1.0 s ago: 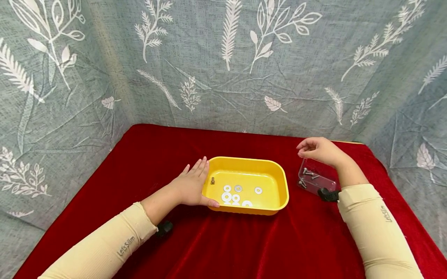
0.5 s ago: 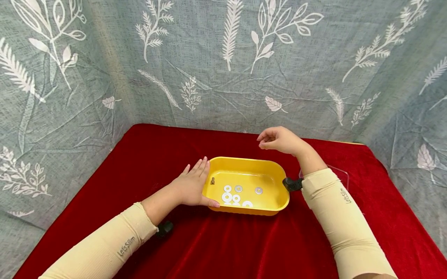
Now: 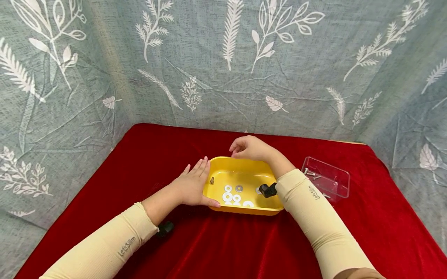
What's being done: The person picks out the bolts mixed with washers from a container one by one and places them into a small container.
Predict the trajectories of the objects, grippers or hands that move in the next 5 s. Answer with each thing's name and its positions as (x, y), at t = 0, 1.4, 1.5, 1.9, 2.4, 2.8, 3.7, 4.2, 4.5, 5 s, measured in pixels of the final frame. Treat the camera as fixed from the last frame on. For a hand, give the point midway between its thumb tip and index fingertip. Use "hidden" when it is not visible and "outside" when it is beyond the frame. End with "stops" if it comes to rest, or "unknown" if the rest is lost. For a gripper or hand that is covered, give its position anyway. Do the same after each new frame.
small metal bolt: (212, 181) (212, 181) (212, 181) (212, 181) (212, 181) (214, 180) (223, 167) (246, 152) (267, 147) (297, 151)
right hand: (223, 154) (208, 179) (208, 180) (207, 181) (205, 180) (206, 181) (216, 168) (238, 153) (257, 148) (287, 152)

